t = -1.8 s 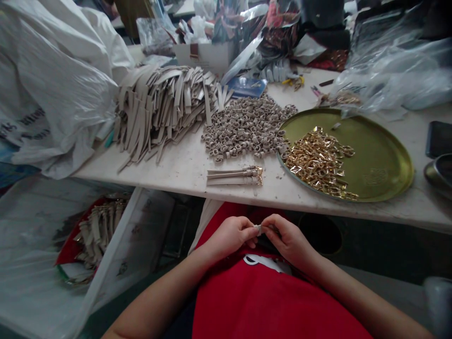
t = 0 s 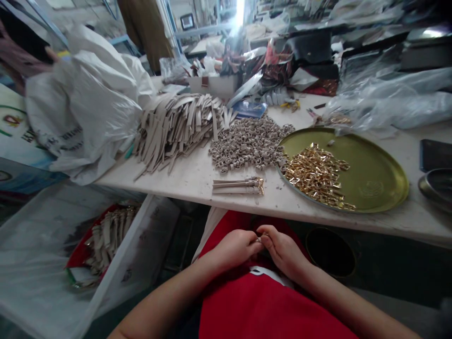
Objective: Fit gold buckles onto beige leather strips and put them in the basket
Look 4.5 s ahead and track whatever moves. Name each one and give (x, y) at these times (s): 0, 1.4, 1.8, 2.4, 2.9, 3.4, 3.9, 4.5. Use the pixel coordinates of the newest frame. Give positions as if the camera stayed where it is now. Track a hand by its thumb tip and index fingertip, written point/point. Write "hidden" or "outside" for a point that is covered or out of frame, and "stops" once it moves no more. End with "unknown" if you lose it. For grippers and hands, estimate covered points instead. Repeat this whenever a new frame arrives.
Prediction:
bunch of buckled beige strips: (238, 186) (88, 240) hidden hidden hidden hidden hidden hidden
beige leather strip: hidden hidden hidden (139, 131) (222, 201) (225, 223) (224, 213) (239, 209)
small beige leather loop: hidden hidden hidden hidden hidden (265, 172) (261, 172) (261, 182)
left hand: (261, 241)/(256, 248) (107, 228)/(102, 226) (116, 204)/(114, 197) (144, 142)/(147, 141) (225, 208)/(221, 207) (239, 207)/(246, 205) (235, 195)/(242, 195) (248, 196)/(253, 204)

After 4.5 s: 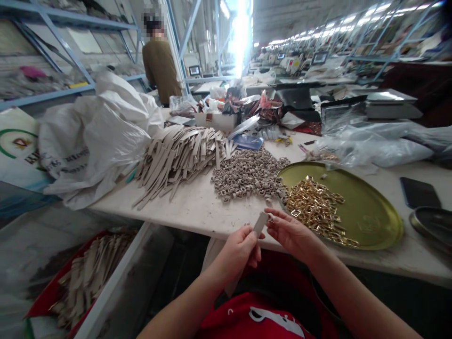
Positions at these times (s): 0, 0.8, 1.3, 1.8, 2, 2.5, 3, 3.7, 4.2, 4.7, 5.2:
beige leather strip: (249, 247) (263, 238) (259, 222) (267, 230) (263, 230) (260, 234) (256, 229) (258, 237) (266, 251) (269, 256) (265, 247)
small beige leather loop: (269, 218) (260, 239) hidden hidden hidden hidden hidden hidden hidden hidden hidden
gold buckle: hidden hidden hidden hidden (296, 202) (269, 235) (268, 236) (266, 241) (272, 242) (273, 246) (272, 243)
left hand: (258, 233)/(262, 240) (259, 241)/(260, 247) (257, 224)/(261, 233) (267, 235)/(269, 243) (274, 234)/(271, 238) (275, 241)/(271, 242) (264, 236)/(265, 238) (265, 245)/(266, 248) (263, 259)/(265, 269) (269, 262)/(271, 271) (262, 255)/(263, 264)
right hand: (272, 217)/(267, 210) (262, 243)/(259, 220) (300, 200)/(301, 203) (304, 200)/(305, 204) (296, 203)/(298, 210) (270, 233)/(273, 235) (273, 237)/(268, 220) (266, 242)/(262, 238) (274, 242)/(272, 238) (279, 244)/(270, 242) (276, 240)/(271, 237)

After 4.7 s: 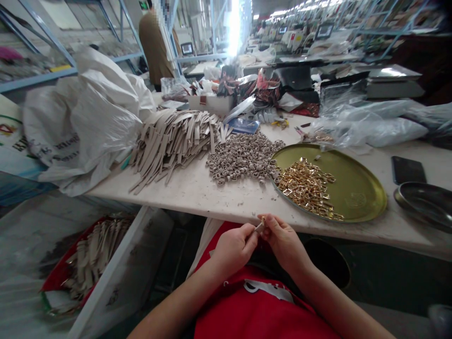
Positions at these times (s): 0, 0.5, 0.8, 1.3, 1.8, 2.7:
beige leather strip: (258, 228) (255, 221) (256, 219) (258, 221) (259, 223) (248, 207)
gold buckle: (262, 219) (261, 217) (252, 220) (253, 223) (255, 228) (243, 205)
left hand: (257, 233)/(259, 241) (252, 228)/(253, 236) (252, 226)/(255, 228) (254, 229)/(254, 234) (257, 228)/(254, 235) (251, 207)/(248, 208)
right hand: (267, 216)/(259, 216) (264, 214)/(261, 212) (256, 221)/(256, 222) (258, 222)/(259, 226) (261, 220)/(260, 228) (255, 211)/(250, 213)

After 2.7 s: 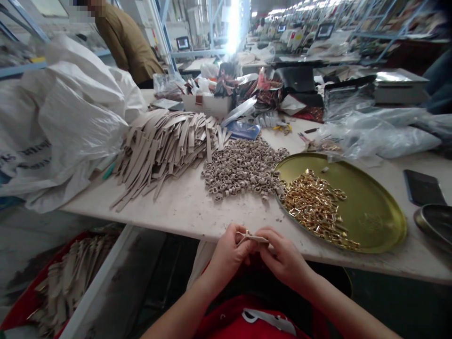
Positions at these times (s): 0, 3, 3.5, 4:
beige leather strip: (252, 238) hidden hidden (246, 261)

